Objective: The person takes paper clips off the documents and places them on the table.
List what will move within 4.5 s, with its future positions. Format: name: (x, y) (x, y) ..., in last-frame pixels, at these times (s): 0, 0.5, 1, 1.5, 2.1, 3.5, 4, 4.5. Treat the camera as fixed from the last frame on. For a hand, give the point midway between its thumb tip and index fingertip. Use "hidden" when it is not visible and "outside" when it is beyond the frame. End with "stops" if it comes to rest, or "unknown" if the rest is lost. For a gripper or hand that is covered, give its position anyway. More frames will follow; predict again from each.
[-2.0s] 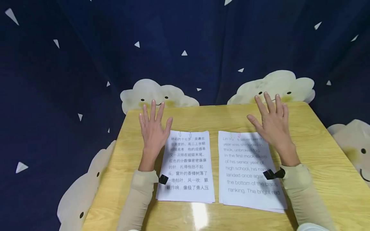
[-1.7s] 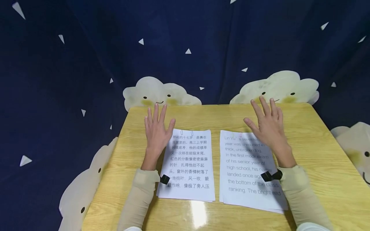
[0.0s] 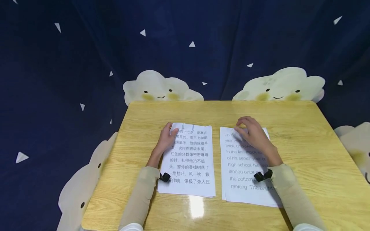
Chinese-text paper stack: (189, 158) (191, 158) (195, 161) (204, 162) (208, 165) (210, 164) stops
blue paper clip: (193, 128) (193, 128) (193, 128) (193, 128) (218, 128) (219, 125) stops
left hand: (180, 127) (183, 124) (188, 125) (198, 127) (203, 130) stops
right hand: (237, 127) (226, 120) (216, 126) (217, 126) (218, 128) (219, 126) stops

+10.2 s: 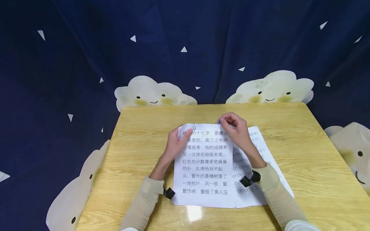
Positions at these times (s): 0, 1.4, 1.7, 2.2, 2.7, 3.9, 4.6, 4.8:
blue paper clip: (219, 122) (241, 110) (247, 108) (253, 109) (258, 112) (266, 124) stops
right hand: (222, 120) (243, 110) (249, 109) (254, 110) (259, 111) (269, 125) stops

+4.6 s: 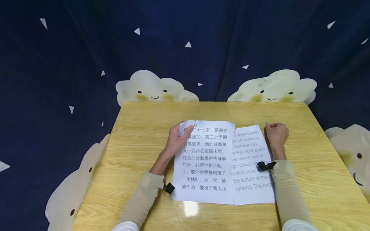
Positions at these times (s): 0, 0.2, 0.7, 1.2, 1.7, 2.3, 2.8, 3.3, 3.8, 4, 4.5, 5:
Chinese-text paper stack: (204, 160) (204, 161) (204, 161) (204, 161) (204, 162) (205, 162) (205, 163) (206, 165) (207, 168) stops
green paper clip: (195, 123) (195, 123) (195, 123) (195, 123) (195, 123) (195, 123) (195, 123) (195, 123) (195, 123) (195, 123) (207, 130) (209, 129)
left hand: (195, 127) (195, 127) (195, 127) (195, 128) (197, 128) (197, 129) (198, 129) (200, 130) (204, 133) (205, 134) stops
right hand: (269, 125) (270, 125) (270, 125) (272, 121) (264, 112) (238, 112) (224, 120) (218, 126) (213, 129) (211, 130) stops

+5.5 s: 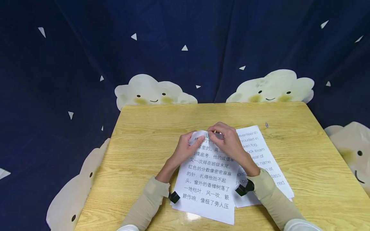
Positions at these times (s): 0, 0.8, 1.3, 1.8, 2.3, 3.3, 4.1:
green paper clip: (208, 134) (208, 135) (208, 135) (208, 135) (210, 135) (214, 131) (224, 123)
right hand: (210, 132) (211, 133) (212, 132) (212, 133) (213, 132) (216, 128) (224, 121)

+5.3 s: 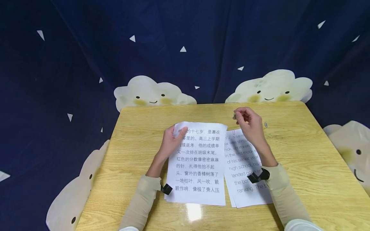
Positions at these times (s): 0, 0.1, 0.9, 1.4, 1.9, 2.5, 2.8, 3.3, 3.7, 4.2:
Chinese-text paper stack: (197, 162) (197, 161) (192, 159) (191, 159) (190, 159) (190, 161) stops
green paper clip: (235, 116) (236, 115) (247, 112) (255, 112) (258, 114) (260, 116) (265, 118) (274, 120) (273, 122) (272, 124)
left hand: (189, 129) (188, 129) (183, 127) (181, 128) (180, 129) (179, 131) (178, 132) stops
right hand: (237, 113) (238, 112) (250, 109) (258, 109) (261, 110) (264, 112) (268, 114) (277, 116) (276, 118) (275, 122)

